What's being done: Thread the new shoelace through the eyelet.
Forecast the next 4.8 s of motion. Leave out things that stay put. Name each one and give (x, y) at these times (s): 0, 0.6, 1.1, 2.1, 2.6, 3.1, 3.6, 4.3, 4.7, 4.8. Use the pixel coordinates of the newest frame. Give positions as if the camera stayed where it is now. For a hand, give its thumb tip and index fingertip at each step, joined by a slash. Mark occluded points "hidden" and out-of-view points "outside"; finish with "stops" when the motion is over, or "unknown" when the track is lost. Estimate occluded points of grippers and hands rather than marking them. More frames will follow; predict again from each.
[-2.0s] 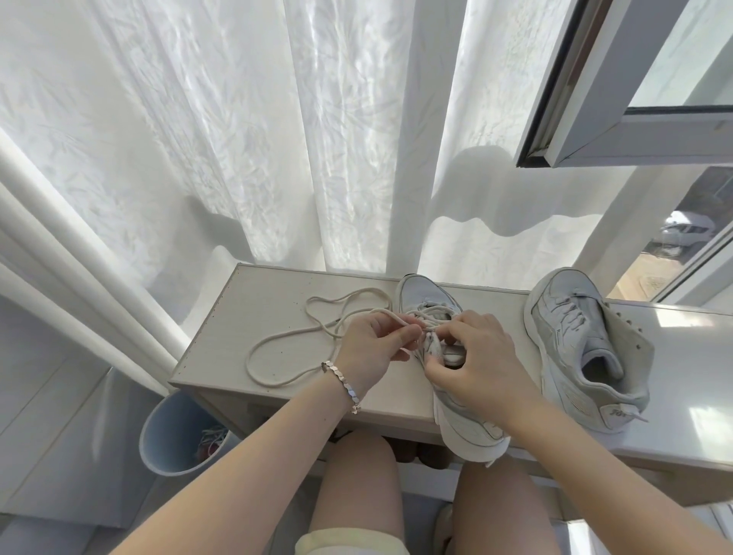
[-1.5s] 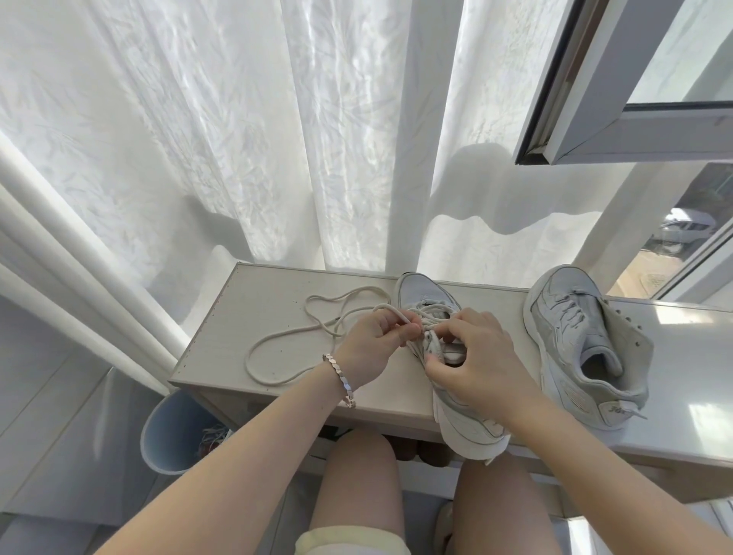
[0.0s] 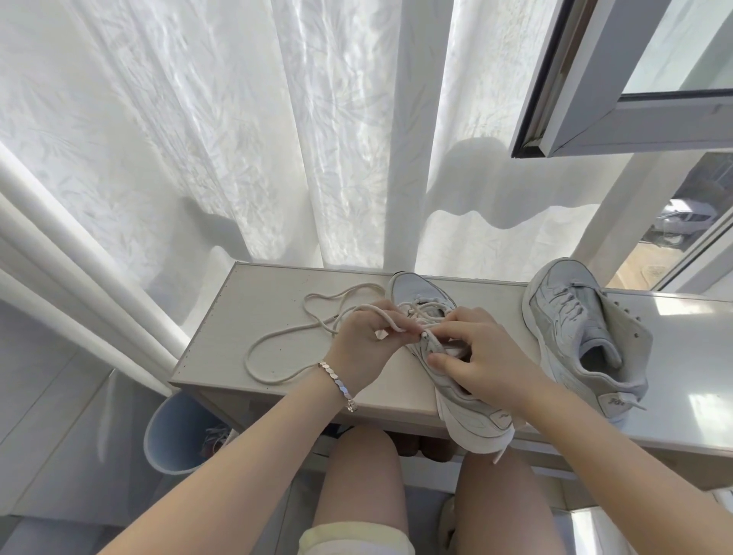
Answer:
white sneaker: (452, 378) (453, 381) (452, 380) (448, 369) (464, 360) (439, 343) (437, 340) (448, 289) stops
white shoelace: (407, 323) (406, 322) (409, 320) (422, 313) (482, 328) (441, 315) (481, 282) (470, 246) (458, 301) (458, 297)
left hand: (417, 333)/(424, 323) (412, 321)/(429, 318) (416, 324)/(420, 317) (446, 342)/(425, 308) (432, 332)/(441, 313) (405, 315)/(413, 300) (404, 313)/(419, 294) (498, 342)/(499, 340) (473, 325)/(466, 339) (469, 318)/(458, 322)
right hand: (421, 349)/(410, 333) (422, 347)/(415, 332) (422, 346)/(412, 331) (433, 309)/(426, 316) (534, 301)/(539, 309) (447, 318)/(469, 354) (571, 260)/(554, 288) (503, 272)/(485, 275) (456, 314)/(445, 323) (462, 308)/(452, 318)

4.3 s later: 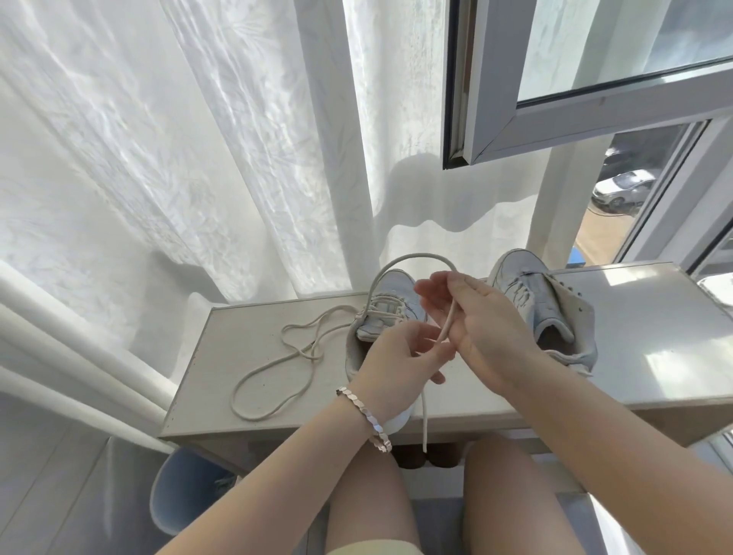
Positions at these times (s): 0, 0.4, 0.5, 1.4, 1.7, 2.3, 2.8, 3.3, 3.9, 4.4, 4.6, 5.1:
white sneaker: (383, 320) (383, 320) (383, 320) (399, 337) (399, 337) (398, 354) (398, 353) (398, 359) (382, 348) stops
white shoelace: (410, 257) (409, 309) (409, 305) (405, 310) (405, 310) (404, 310) (406, 308) (404, 307) (370, 327) (396, 322) (406, 322) (365, 268)
left hand: (451, 339)/(453, 338) (426, 328)/(422, 342) (422, 323)/(414, 328) (408, 329)/(410, 345) (404, 327)/(409, 342) (397, 336)/(408, 337) (398, 331)/(404, 329) (389, 327)/(402, 332) (321, 298)/(327, 307) (370, 318)/(367, 317) (368, 299)/(357, 287) (321, 276)/(334, 284)
right hand: (444, 276)/(426, 281) (409, 321)/(401, 331) (414, 315)/(406, 326) (412, 327)/(413, 323) (411, 325)/(412, 322) (399, 328)/(409, 328) (413, 325)/(414, 323) (392, 341)/(406, 328) (391, 336)/(403, 327) (407, 325)/(408, 350) (408, 282)/(396, 301) (384, 274)/(380, 288)

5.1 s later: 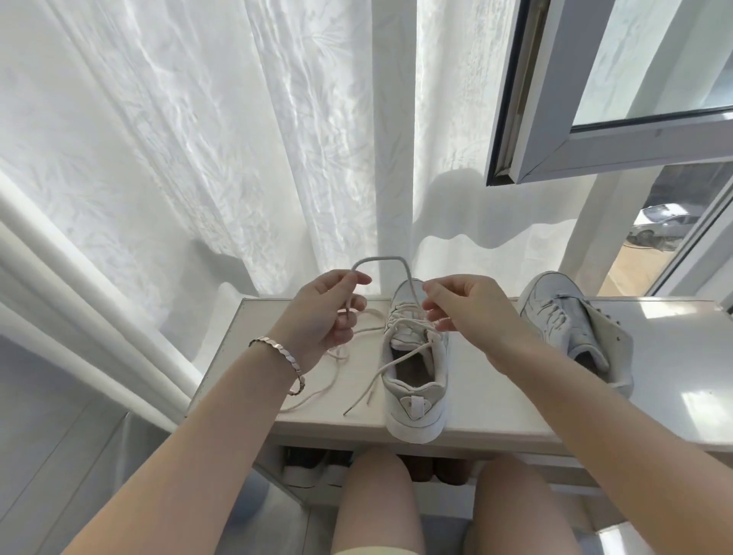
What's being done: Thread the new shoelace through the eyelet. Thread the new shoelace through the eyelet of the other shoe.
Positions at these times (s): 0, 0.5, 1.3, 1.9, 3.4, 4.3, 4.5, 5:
white sneaker: (413, 355) (407, 310) (425, 335) (439, 342) (452, 355) (600, 354) stops
white sneaker: (576, 334) (576, 334) (576, 334) (576, 334) (566, 352) (606, 282) (499, 318) (458, 359)
white shoelace: (407, 275) (382, 306) (412, 324) (426, 319) (601, 340) stops
white shoelace: (330, 372) (330, 372) (330, 372) (330, 372) (330, 372) (330, 372) (330, 372) (329, 350)
left hand: (362, 278)/(375, 287) (362, 323)/(366, 316) (424, 355)/(415, 351) (431, 343)/(428, 343) (434, 335)/(442, 328) (512, 340)/(509, 321) (396, 338)/(401, 322) (370, 371)/(365, 375)
right hand: (424, 282)/(419, 296) (360, 334)/(387, 350) (423, 352)/(442, 362) (441, 337)/(426, 347) (605, 344)/(624, 361) (667, 277)/(706, 309) (542, 296)/(568, 327) (483, 345)/(490, 371)

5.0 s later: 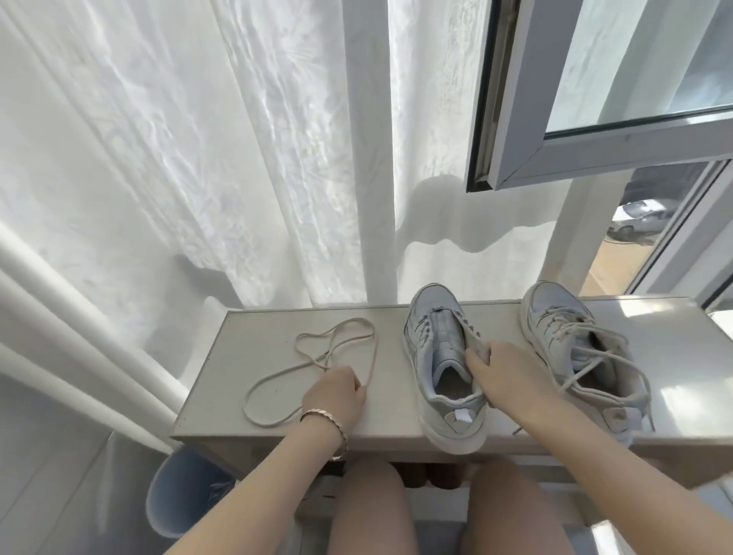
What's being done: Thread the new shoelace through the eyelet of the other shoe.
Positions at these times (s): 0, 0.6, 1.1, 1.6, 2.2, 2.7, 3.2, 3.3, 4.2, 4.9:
white sneaker: (444, 364) (445, 379) (447, 366) (464, 387) (470, 388) stops
white shoelace: (315, 362) (286, 371) (292, 369) (298, 367) (329, 367) stops
left hand: (358, 380)/(354, 384) (405, 325)/(394, 304) (413, 315)/(419, 335) (413, 313)/(396, 328) (436, 327)/(436, 326) (433, 325)/(437, 327) (427, 328)/(434, 335) (428, 326)/(435, 334) (430, 323)/(434, 329) (432, 317)/(427, 323)
right hand: (469, 350)/(476, 375) (395, 315)/(394, 340) (453, 334)/(475, 314) (474, 357)/(464, 331) (451, 321)/(445, 324) stops

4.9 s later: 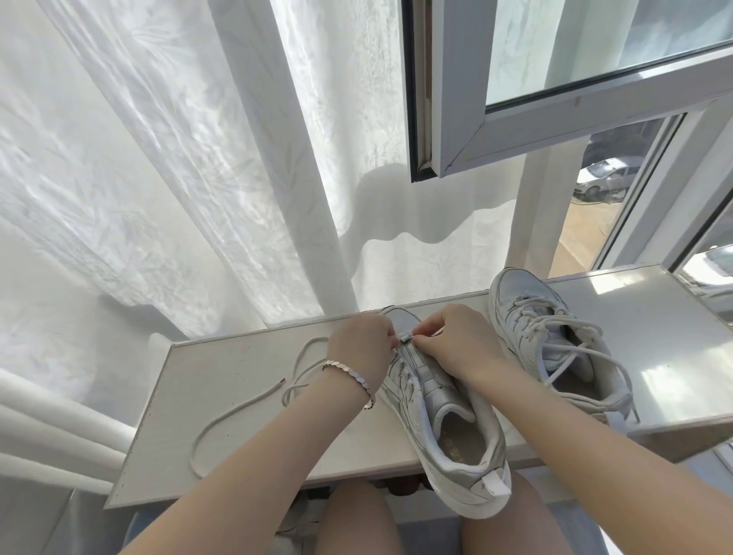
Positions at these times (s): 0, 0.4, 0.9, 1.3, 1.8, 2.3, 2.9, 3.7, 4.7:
white shoelace: (286, 392) (287, 397) (267, 393) (285, 397) (286, 397) (285, 401) (303, 397) (343, 355) (371, 393)
left hand: (392, 327)/(388, 334) (399, 332)/(401, 337) (394, 337)/(398, 337) (401, 342)/(396, 343) (419, 347)/(405, 325) (412, 357)/(406, 329) (413, 354)/(405, 330) (415, 349)/(409, 322) (395, 332)/(386, 335)
right hand: (414, 335)/(406, 334) (415, 334)/(407, 333) (413, 336)/(408, 333) (414, 332)/(405, 328) (409, 320)/(411, 325) (443, 285)/(440, 291) (420, 317)/(428, 308) (529, 172)/(535, 217) (419, 333)/(406, 321)

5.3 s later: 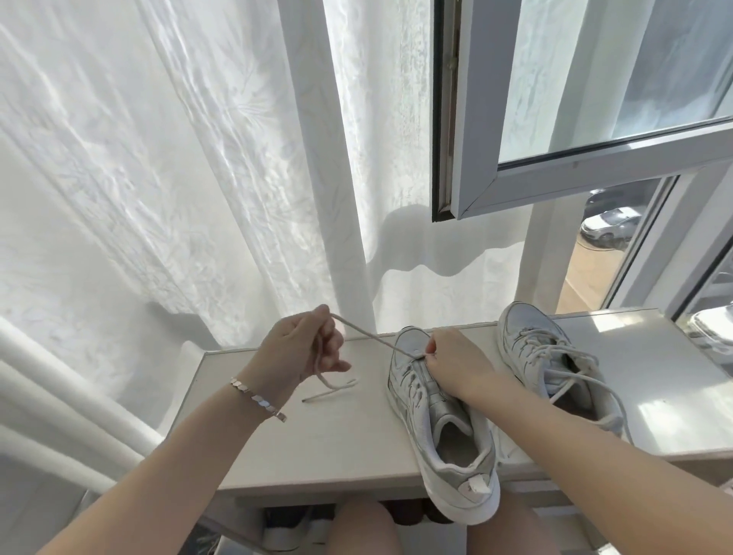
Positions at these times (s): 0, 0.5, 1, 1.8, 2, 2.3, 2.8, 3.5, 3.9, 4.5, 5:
white shoelace: (361, 331) (404, 363) (372, 414) (384, 360) (407, 283) (424, 306) (467, 360) (468, 350) (477, 371) (472, 367) (474, 402)
left hand: (333, 308)/(330, 338) (393, 362)/(386, 361) (391, 370)/(388, 384) (401, 283)/(384, 325) (365, 271)/(346, 312) (310, 245)/(307, 292) (422, 313)/(413, 280) (455, 354)/(450, 357) (474, 338)/(485, 337) (430, 361)/(440, 369) (461, 351)/(462, 328)
right hand: (436, 348)/(427, 353) (428, 347)/(424, 354) (433, 350)/(425, 355) (381, 304)/(377, 308) (452, 271)/(445, 290) (480, 303)/(474, 322) (475, 304)/(459, 300) (465, 324)/(441, 318) (471, 335)/(454, 330) (471, 328)/(460, 327) (447, 351)/(440, 349)

